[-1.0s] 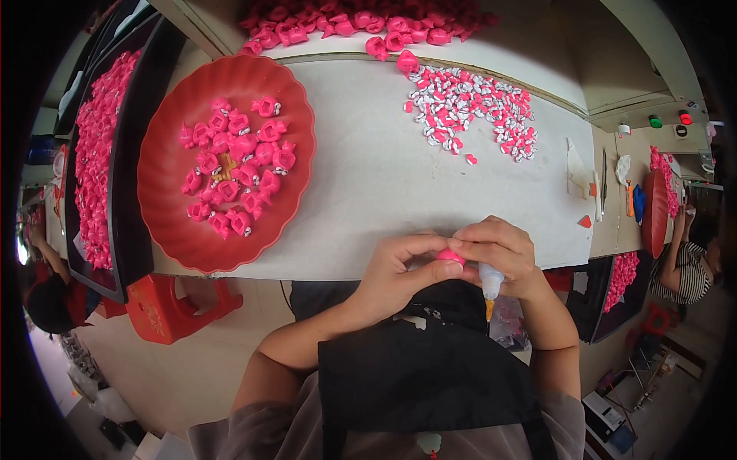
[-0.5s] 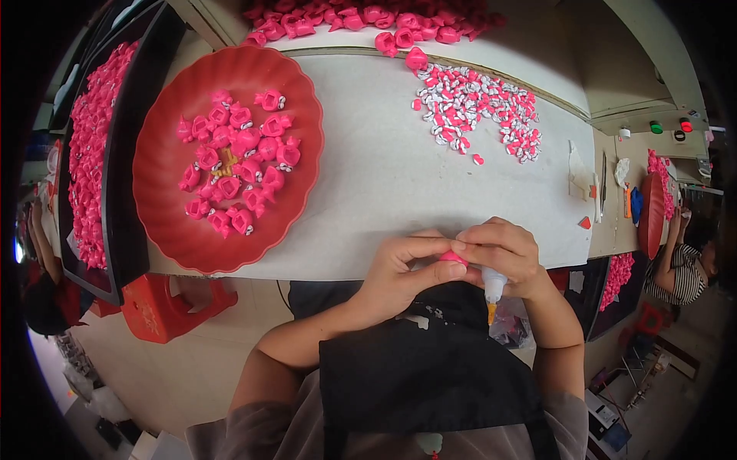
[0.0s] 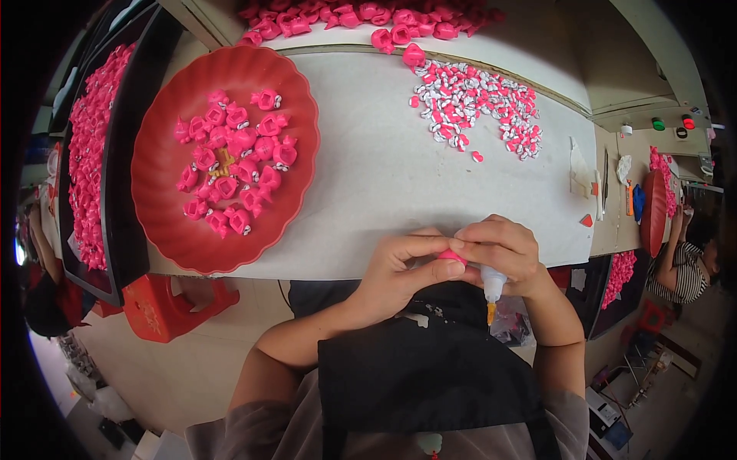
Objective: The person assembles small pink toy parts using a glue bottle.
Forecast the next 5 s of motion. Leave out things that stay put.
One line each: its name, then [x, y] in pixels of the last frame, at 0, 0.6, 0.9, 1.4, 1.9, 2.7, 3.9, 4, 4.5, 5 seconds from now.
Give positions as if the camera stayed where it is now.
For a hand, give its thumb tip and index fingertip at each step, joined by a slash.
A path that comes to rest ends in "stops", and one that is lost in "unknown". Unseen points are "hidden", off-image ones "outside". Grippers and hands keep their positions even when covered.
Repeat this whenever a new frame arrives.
glue bottle with orange nozzle: [493, 284] [494, 284] [493, 282] [494, 284] [493, 285] [499, 275] [582, 222] [567, 242] [521, 275] [550, 259]
pink toy part with white piece: [451, 258] [453, 257] [453, 257] [453, 258] [453, 258] [450, 246] [478, 240] [478, 241] [473, 253] [481, 263]
white tissue: [580, 171] [580, 171] [580, 171] [580, 171] [580, 171] [580, 171] [560, 182] [531, 211] [494, 238] [512, 256]
left hand: [458, 268]/[470, 253] [460, 269]/[471, 253] [460, 266]/[470, 253] [460, 269]/[470, 256] [460, 269]/[469, 256] [454, 257]/[460, 232] [480, 253]/[483, 228] [480, 254]/[484, 230] [480, 264]/[480, 241] [484, 278]/[488, 260]
right hand: [455, 273]/[455, 244] [456, 274]/[456, 245] [455, 273]/[456, 244] [455, 274]/[456, 246] [452, 275]/[457, 246] [459, 259]/[473, 230] [566, 207]/[572, 201] [547, 223]/[551, 219] [494, 262]/[501, 250] [510, 263]/[515, 256]

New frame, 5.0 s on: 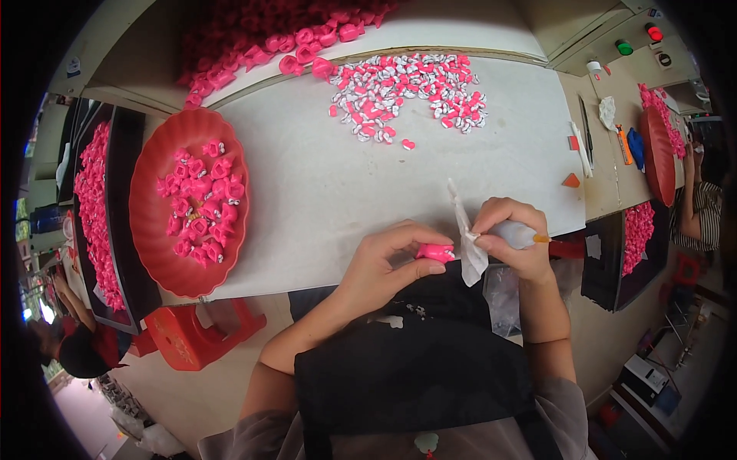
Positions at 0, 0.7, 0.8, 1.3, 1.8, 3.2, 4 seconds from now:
glue bottle with orange nozzle: [515, 235] [591, 182] [594, 185] [549, 164] [551, 166] [480, 292] [453, 303]
pink toy part with white piece: [435, 253] [417, 240] [366, 241] hidden hidden hidden hidden
white tissue: [468, 239] [537, 167] [531, 137] stops
left hand: [441, 268]/[443, 248] [418, 255]/[422, 229] [363, 251]/[360, 225] [353, 43]/[346, 16] [422, 14]/[422, 9] [392, 251]/[389, 219] [395, 252]/[392, 223]
right hand: [468, 247]/[470, 239] [567, 168]/[579, 152] [566, 169]/[591, 146] [532, 167]/[545, 146] [531, 165]/[547, 147] [443, 314]/[495, 275] [420, 319]/[458, 298]

